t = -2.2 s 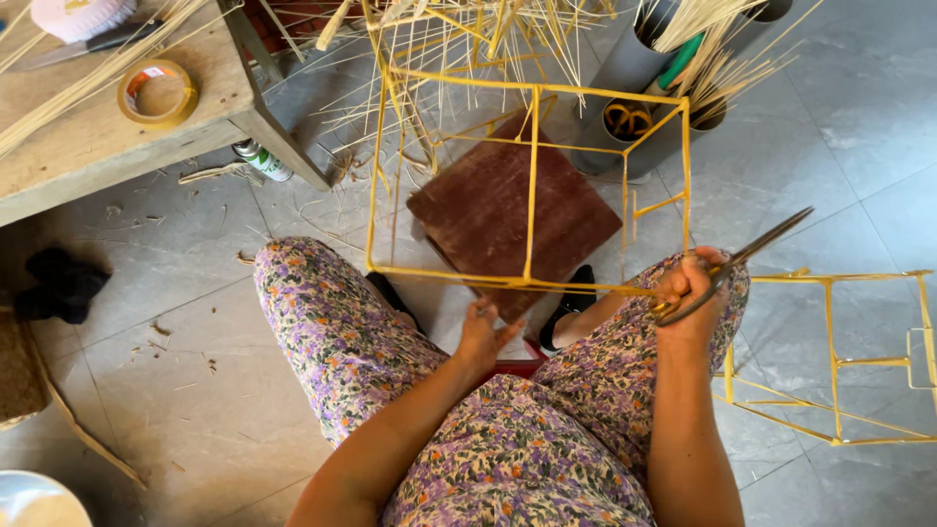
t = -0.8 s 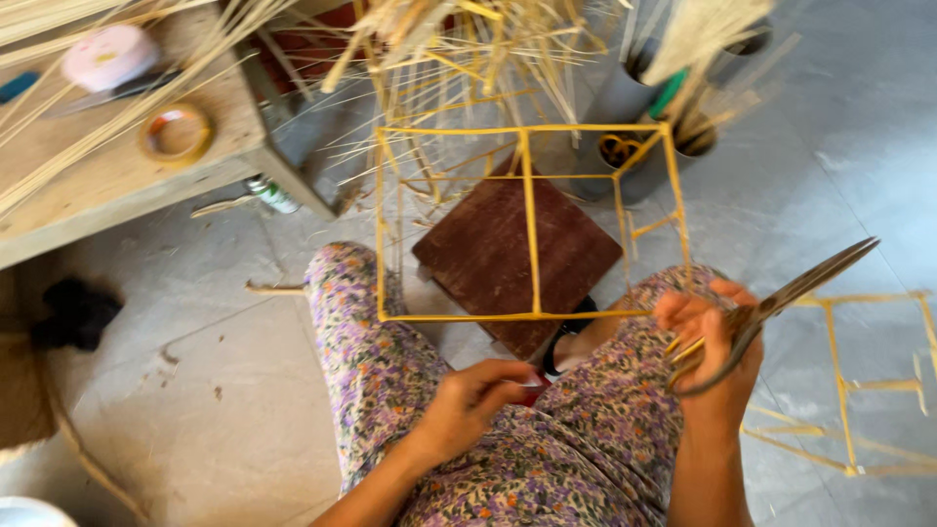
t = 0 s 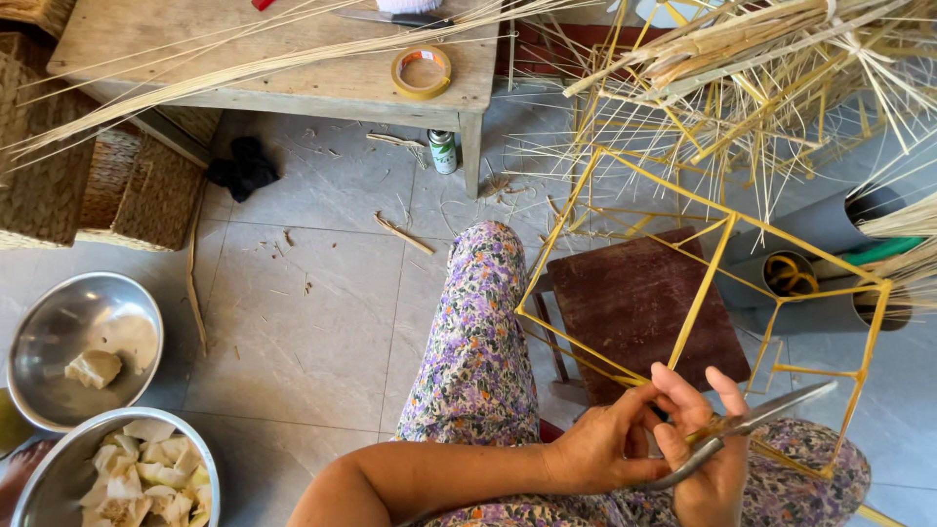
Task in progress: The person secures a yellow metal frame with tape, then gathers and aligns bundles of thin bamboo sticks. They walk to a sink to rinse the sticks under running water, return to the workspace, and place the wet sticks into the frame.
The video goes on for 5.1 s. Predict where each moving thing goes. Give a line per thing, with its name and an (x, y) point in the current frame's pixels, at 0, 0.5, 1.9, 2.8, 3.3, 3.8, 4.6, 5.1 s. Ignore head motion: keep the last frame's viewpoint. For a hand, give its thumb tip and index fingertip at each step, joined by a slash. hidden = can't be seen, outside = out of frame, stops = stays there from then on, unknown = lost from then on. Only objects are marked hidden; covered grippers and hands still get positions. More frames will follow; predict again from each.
metal scissors: (728, 427) (685, 398) (415, 55) stops
large yellow box frame: (700, 300) (700, 300) (687, 305) (642, 313) (621, 313) (617, 313) (664, 304) (700, 314)
left hand: (665, 473)/(668, 393) (647, 468)/(661, 434) (402, 90)/(406, 68) (479, 235)/(487, 222) (470, 229)/(483, 223) (468, 230)/(479, 227) (494, 224)/(500, 214) (506, 217)/(507, 201)
right hand: (667, 425)/(720, 371) (642, 433)/(708, 375) (638, 397)/(659, 377) outside outside outside unknown

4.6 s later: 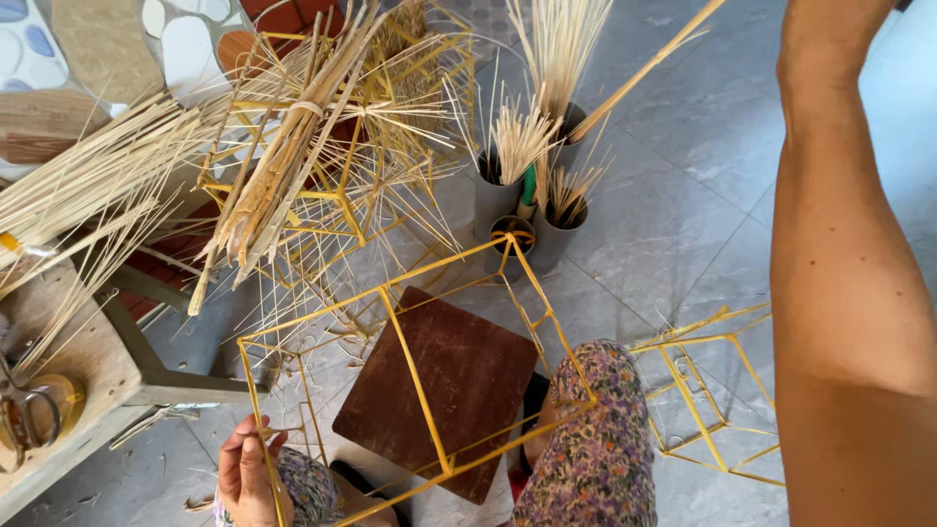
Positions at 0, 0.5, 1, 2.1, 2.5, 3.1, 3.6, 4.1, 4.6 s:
smaller yellow box frame: (710, 398) (710, 398) (710, 398) (710, 398) (710, 398) (710, 398) (710, 398) (700, 348) (691, 344)
bundle of thin bamboo sticks: hidden hidden (622, 233) (560, 348) (607, 405) (378, 350) (319, 331) (336, 406) (344, 397)
left hand: (247, 445)/(248, 429) (227, 455)/(218, 439) (474, 517)/(471, 449) outside outside outside outside outside outside

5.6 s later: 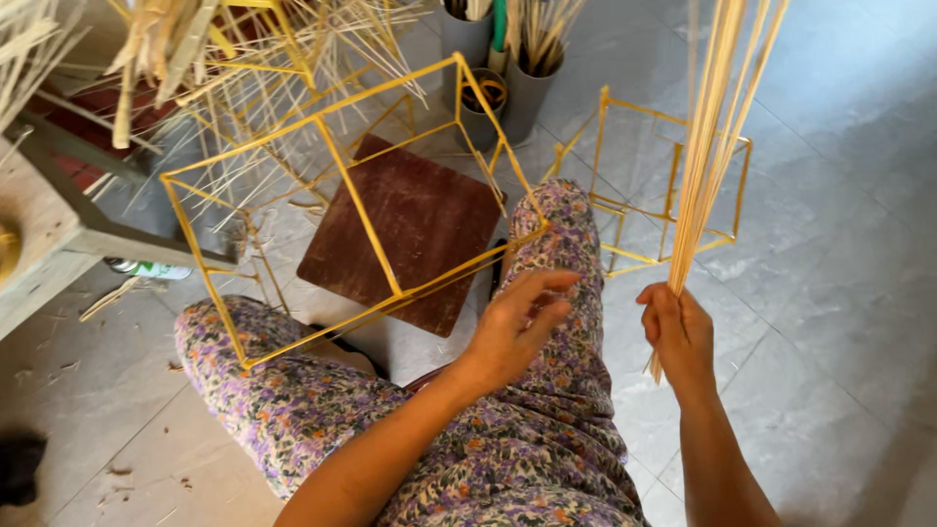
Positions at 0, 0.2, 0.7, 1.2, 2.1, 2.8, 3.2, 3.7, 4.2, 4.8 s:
bundle of thin bamboo sticks: (703, 168) (648, 190) (644, 175) (647, 175) (645, 183) (644, 171) stops
tied bundle of wide dried strips: (158, 44) (158, 44) (158, 44) (158, 44) (158, 44) (158, 44) (158, 44) (158, 44) outside outside
left hand: (564, 310)/(571, 283) (535, 316)/(544, 299) (515, 328)/(524, 313) (506, 322)/(510, 310) (474, 337)/(480, 324) (482, 328)/(485, 315) (469, 331)/(474, 315) (226, 131)/(210, 106) (238, 7)/outside (188, 18)/outside
right hand: (664, 294)/(644, 307) (648, 288)/(637, 303) (652, 283)/(643, 290) (660, 259)/(653, 264) (650, 245)/(661, 235) (688, 212)/(705, 204) (550, 194)/(557, 170) (528, 201)/(529, 178) (529, 210)/(523, 192) (527, 208)/(516, 200)

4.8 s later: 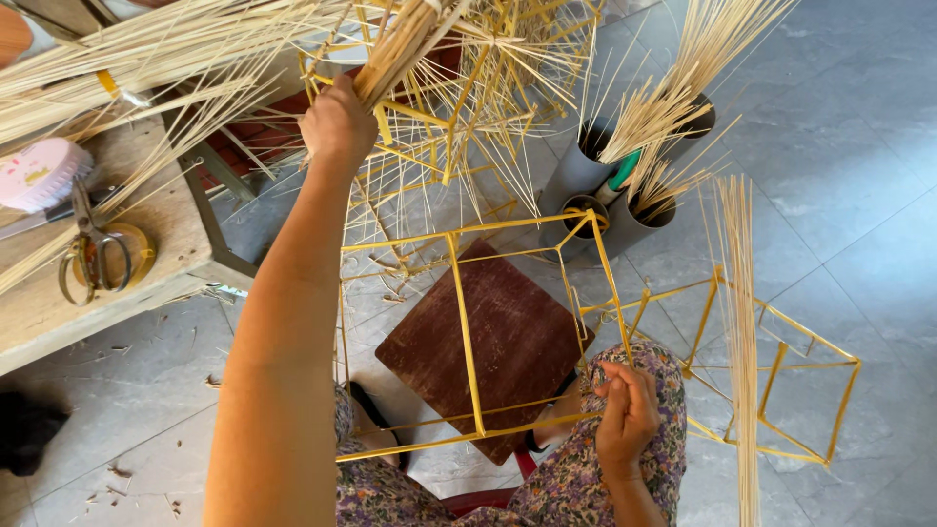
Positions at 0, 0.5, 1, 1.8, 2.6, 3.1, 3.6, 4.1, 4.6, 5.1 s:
tied bundle of wide dried strips: (410, 32) (266, 112) (347, 298) (400, 316) (423, 320) (475, 371) (472, 360) (472, 353) (476, 352) (482, 351)
left hand: (362, 113)/(348, 94) (338, 139)/(314, 114) (441, 405)/(438, 370) (460, 436)/(467, 405) (456, 475)/(466, 434) (496, 517)/(505, 476) (492, 507)/(497, 470) (494, 501)/(501, 467) (506, 497)/(508, 455) (509, 491)/(511, 455)
right hand: (621, 378)/(611, 365) (619, 370)/(608, 359) (606, 390)/(616, 372) (535, 471)/(521, 455) outside outside/(517, 521) (526, 519)/(514, 505) (527, 504)/(515, 495) (522, 498)/(518, 481) (534, 487)/(527, 463)

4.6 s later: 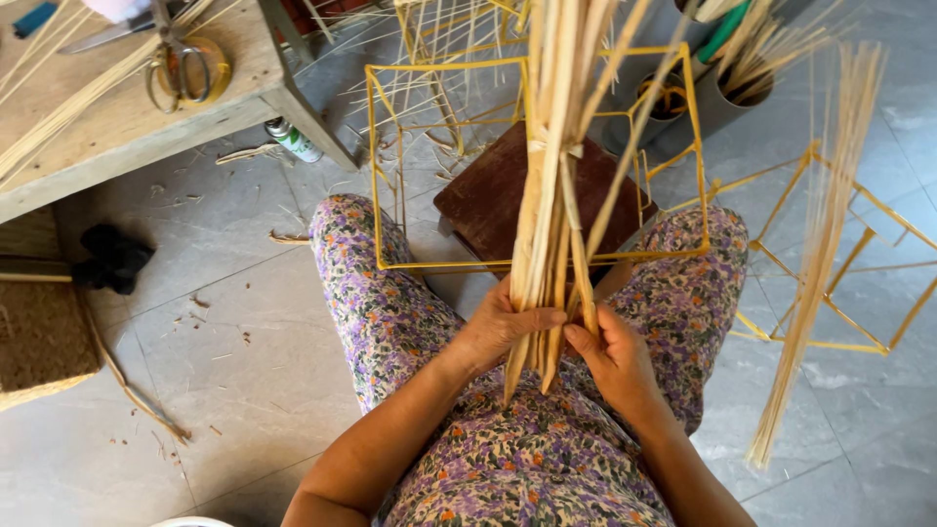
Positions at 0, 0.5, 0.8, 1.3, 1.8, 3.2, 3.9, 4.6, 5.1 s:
tied bundle of wide dried strips: (553, 154) (562, 153) (544, 151) (562, 152) (553, 152) (557, 153) (551, 153) (530, 131) (374, 142)
small bunch of wide dried strips: hidden hidden hidden hidden hidden hidden (584, 251) (578, 246) (575, 172)
left hand: (558, 315)/(563, 285) (561, 312)/(565, 286) (554, 309)/(559, 286) (564, 308)/(565, 284) (562, 305)/(558, 283) (559, 306)/(555, 278) (562, 305)/(558, 282) (552, 282)/(544, 257) (447, 208)/(442, 196)
right hand: (570, 328)/(567, 317) (584, 320)/(578, 302) (590, 316)/(578, 300) (572, 322)/(570, 302) (581, 317)/(568, 306) (577, 321)/(566, 305) (586, 312)/(567, 314) (595, 315)/(578, 321) (674, 321)/(651, 320)

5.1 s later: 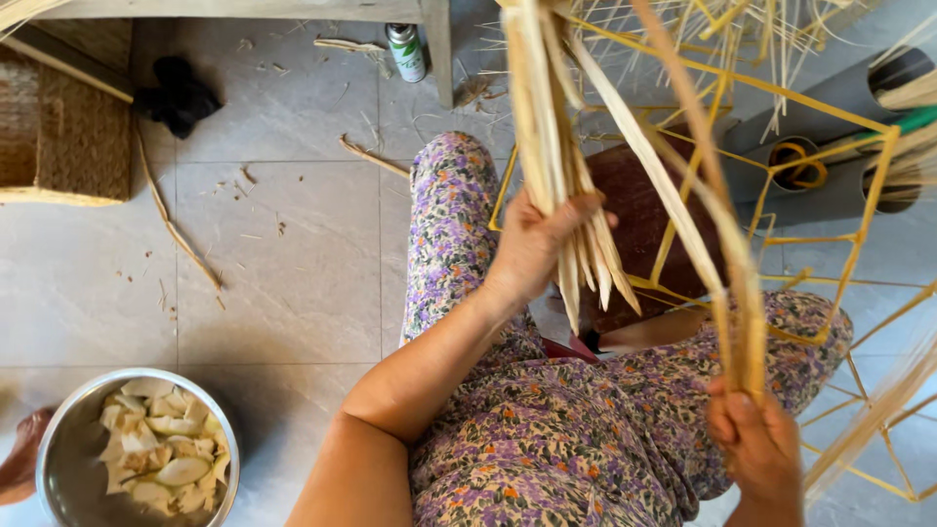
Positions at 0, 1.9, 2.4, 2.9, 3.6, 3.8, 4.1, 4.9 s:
large yellow box frame: (688, 190) (688, 190) (688, 190) (688, 190) (706, 183) (694, 184) (675, 184) (620, 170)
tied bundle of wide dried strips: (545, 102) hidden hidden hidden outside stops
small bunch of wide dried strips: (703, 212) hidden hidden hidden (926, 147) (904, 158) (882, 173) outside
left hand: (590, 202)/(585, 186) (419, 152)/(424, 142) (442, 211)/(446, 208) (423, 232)/(427, 227) (517, 175)/(507, 148) (531, 182)/(520, 154) (512, 183)/(516, 159) (489, 174)/(490, 154)

